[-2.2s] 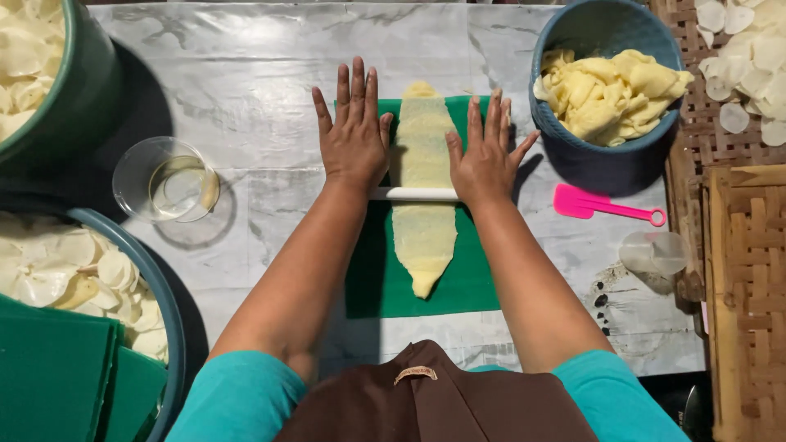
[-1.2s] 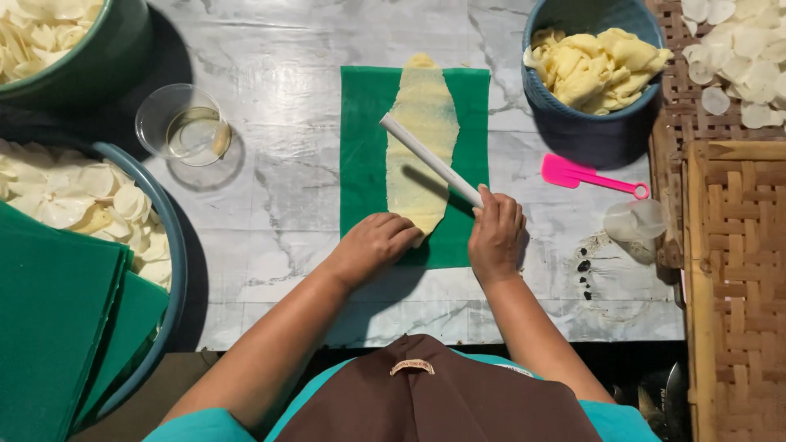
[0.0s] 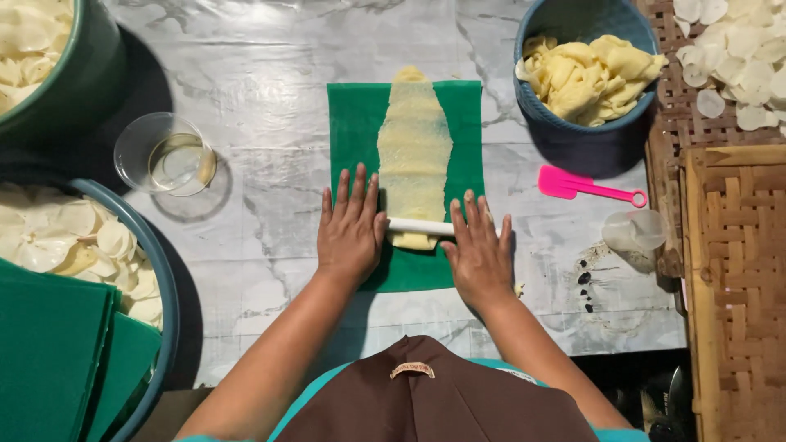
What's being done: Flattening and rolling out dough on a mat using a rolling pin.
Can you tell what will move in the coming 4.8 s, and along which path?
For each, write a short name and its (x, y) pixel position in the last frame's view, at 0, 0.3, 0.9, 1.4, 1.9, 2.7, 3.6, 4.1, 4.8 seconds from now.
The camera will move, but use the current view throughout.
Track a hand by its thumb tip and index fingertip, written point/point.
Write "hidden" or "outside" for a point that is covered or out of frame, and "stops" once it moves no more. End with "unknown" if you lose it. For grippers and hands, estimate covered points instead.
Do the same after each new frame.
white rolling pin: (420, 226) (419, 207) (417, 229) (415, 223) (415, 230) (413, 243) (409, 224) (413, 250) (411, 256)
left hand: (385, 215)/(376, 176) (383, 173)/(368, 140) (375, 195)/(359, 162) (377, 191)/(364, 156) (380, 228)/(369, 190) (376, 216)/(362, 183) (370, 185)/(349, 152) (377, 251)/(382, 237) (378, 270)/(372, 232)
right hand: (442, 241)/(453, 203) (439, 196)/(460, 160) (430, 230)/(444, 194) (438, 209)/(454, 175) (438, 239)/(452, 200) (440, 251)/(435, 221) (428, 192)/(441, 157) (448, 257)/(440, 236) (434, 275)/(451, 230)

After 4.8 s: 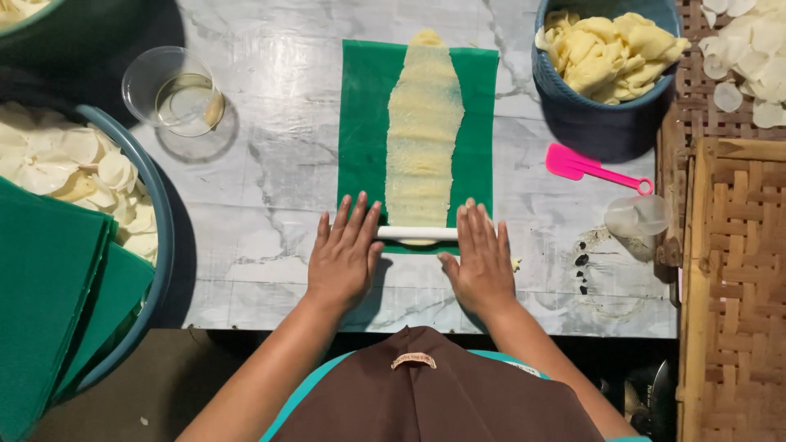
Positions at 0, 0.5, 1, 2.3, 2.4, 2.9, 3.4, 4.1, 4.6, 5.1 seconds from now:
white rolling pin: (418, 233) (417, 254) (417, 212) (421, 105) (418, 97) (409, 76) (405, 53) (399, 40) (394, 12) (404, 1)
long strip of yellow dough: (422, 138) (428, 142) (430, 144) (424, 135) (425, 129) (420, 135) (418, 134) (410, 135) (405, 115) (412, 130)
left hand: (382, 244)/(380, 204) (370, 253)/(383, 229) (390, 219)/(383, 180) (387, 120)/(370, 72) (384, 126)/(370, 84) (393, 109)/(379, 67) (384, 124)/(350, 73) (386, 164)/(359, 121) (389, 157)/(365, 118) (389, 157)/(364, 119)
right hand: (438, 255)/(461, 211) (454, 275)/(454, 243) (437, 231)/(458, 189) (438, 142)/(463, 98) (434, 145)/(461, 103) (419, 129)/(438, 87) (405, 93)/(429, 41) (385, 85)/(396, 40) (382, 49)/(401, 7) (473, 73)/(468, 43)

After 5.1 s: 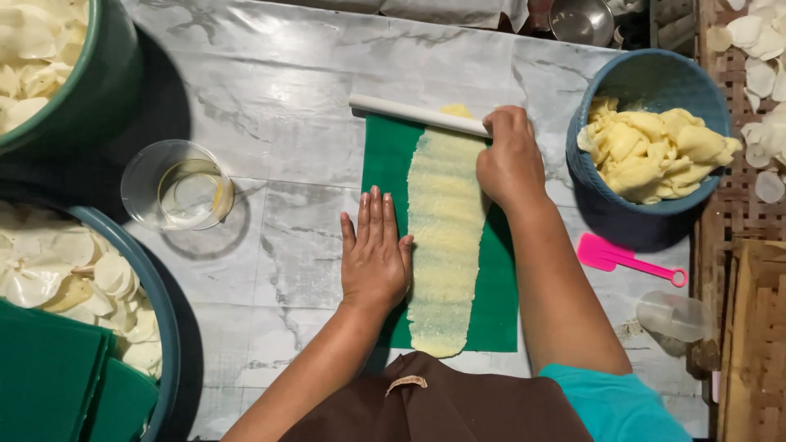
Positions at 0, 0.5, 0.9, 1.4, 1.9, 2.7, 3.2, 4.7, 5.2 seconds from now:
white rolling pin: (440, 119) (499, 157) (565, 265) (565, 265) (565, 265) (565, 265) (565, 265) (449, 255) (434, 233)
long strip of yellow dough: (445, 230) (462, 256) stops
small piece of yellow dough: hidden hidden hidden hidden (686, 139) (413, 224) hidden (413, 236) (406, 223)
left hand: (413, 236)/(387, 197) (413, 238)/(388, 201) (407, 240)/(382, 201) (401, 245)/(379, 208) (401, 244)/(379, 207) (396, 239)/(398, 205) (436, 223)/(432, 185) (387, 213)/(378, 171) (383, 190)/(364, 155)
right hand: (492, 152)/(487, 125) (517, 204)/(522, 177) (584, 248)/(591, 225) (682, 149)/(688, 127) (684, 162)/(695, 114) (411, 234)/(424, 212) (485, 251)/(480, 229) (456, 257)/(463, 219) (439, 224)/(461, 180)

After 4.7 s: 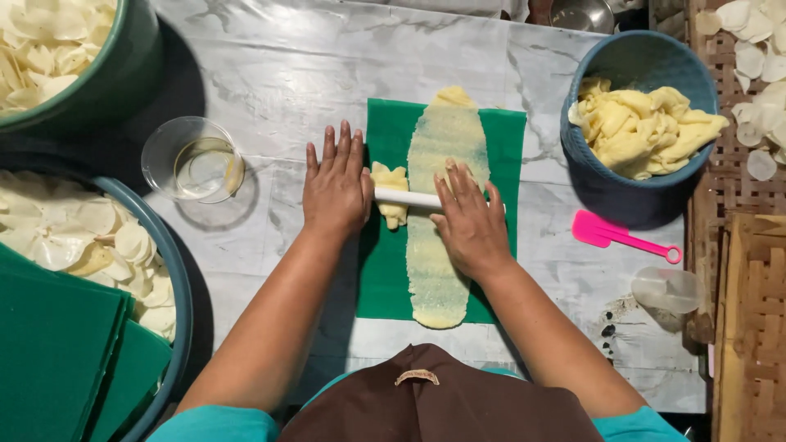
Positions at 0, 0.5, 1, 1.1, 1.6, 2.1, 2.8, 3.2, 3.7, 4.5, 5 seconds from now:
white rolling pin: (418, 199) (407, 184) (394, 197) (396, 205) (391, 187) (394, 210) (391, 216) (389, 222) (383, 216) (387, 207) (385, 176)
left hand: (367, 174)/(358, 132) (363, 152)/(346, 120) (365, 187)/(355, 153) (366, 192)/(355, 160) (360, 145)/(347, 107) (360, 204)/(349, 169) (353, 210)/(348, 169) (352, 199)/(342, 166) (349, 208)/(337, 168) (353, 205)/(346, 168) (357, 161)/(347, 129)
right hand: (431, 213)/(437, 174) (419, 186)/(440, 143) (442, 196)/(425, 177) (444, 208)/(428, 187) (417, 164)/(438, 132) (428, 220)/(414, 198) (426, 234)/(424, 202) (420, 230)/(428, 195) (413, 236)/(431, 195) (422, 217)/(413, 196) (415, 192)/(413, 158)

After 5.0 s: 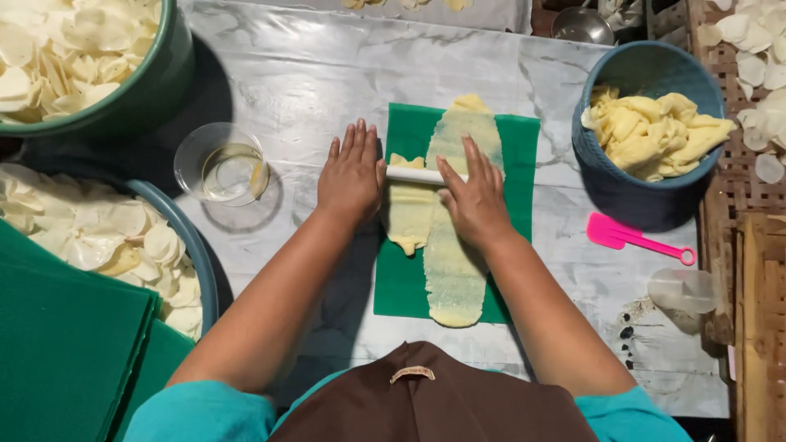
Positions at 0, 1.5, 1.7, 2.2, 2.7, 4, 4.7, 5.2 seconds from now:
white rolling pin: (415, 176) (414, 229) (417, 212) (417, 215) (423, 223) (418, 177) (421, 153) (424, 155)
left hand: (384, 162)/(372, 131) (413, 299)/(409, 257) (409, 301)/(411, 261) (372, 223)/(375, 193) (391, 203)/(376, 174) (386, 125)/(370, 91) (387, 132)/(375, 101) (385, 135)/(372, 105)
right hand: (440, 192)/(439, 158) (413, 238)/(422, 198) (393, 198)/(396, 169) (457, 229)/(447, 211) (449, 211)/(466, 175) (430, 141)/(450, 106) (452, 166)/(438, 144) (458, 165)/(451, 147)

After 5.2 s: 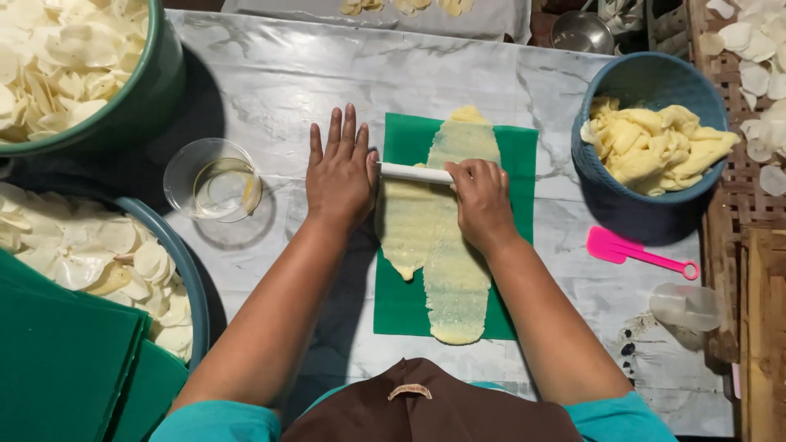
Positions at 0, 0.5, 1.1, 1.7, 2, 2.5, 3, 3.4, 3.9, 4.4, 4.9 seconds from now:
white rolling pin: (418, 174) (409, 182) (415, 176) (408, 194) (409, 199) (413, 230) (433, 177) (431, 193) (468, 202) (486, 208) (483, 230)
long strip of yellow dough: (454, 225) (454, 225) (454, 225) (454, 225) (454, 225) (454, 225) (454, 225) (473, 228) (489, 242) (502, 246) (490, 247)
small piece of yellow dough: (405, 221) (401, 219) (402, 217) (397, 214) (399, 213) (406, 213) (414, 215) (414, 219) (437, 227) (451, 223) (451, 223)
green rolling mat: (454, 228) (454, 228) (454, 228) (454, 228) (454, 228) (454, 228) (454, 228) (460, 229) (478, 245) (498, 249) (498, 249)
left hand: (378, 156)/(364, 125) (377, 143)/(358, 107) (372, 151)/(360, 114) (369, 185)/(356, 146) (367, 164)/(351, 129) (376, 232)/(365, 191) (392, 179)/(365, 136) (402, 211)/(377, 175) (432, 203)/(423, 170) (445, 173)/(462, 153) (420, 200)/(444, 186)
right hand: (451, 184)/(444, 166) (426, 161)/(449, 129) (444, 187)/(436, 166) (426, 217)/(454, 176) (439, 194)/(462, 170) (443, 252)/(453, 217) (474, 195)/(462, 170) (540, 205)/(544, 213) (559, 249)/(561, 255) (500, 225)/(502, 221) (517, 139)/(524, 136)

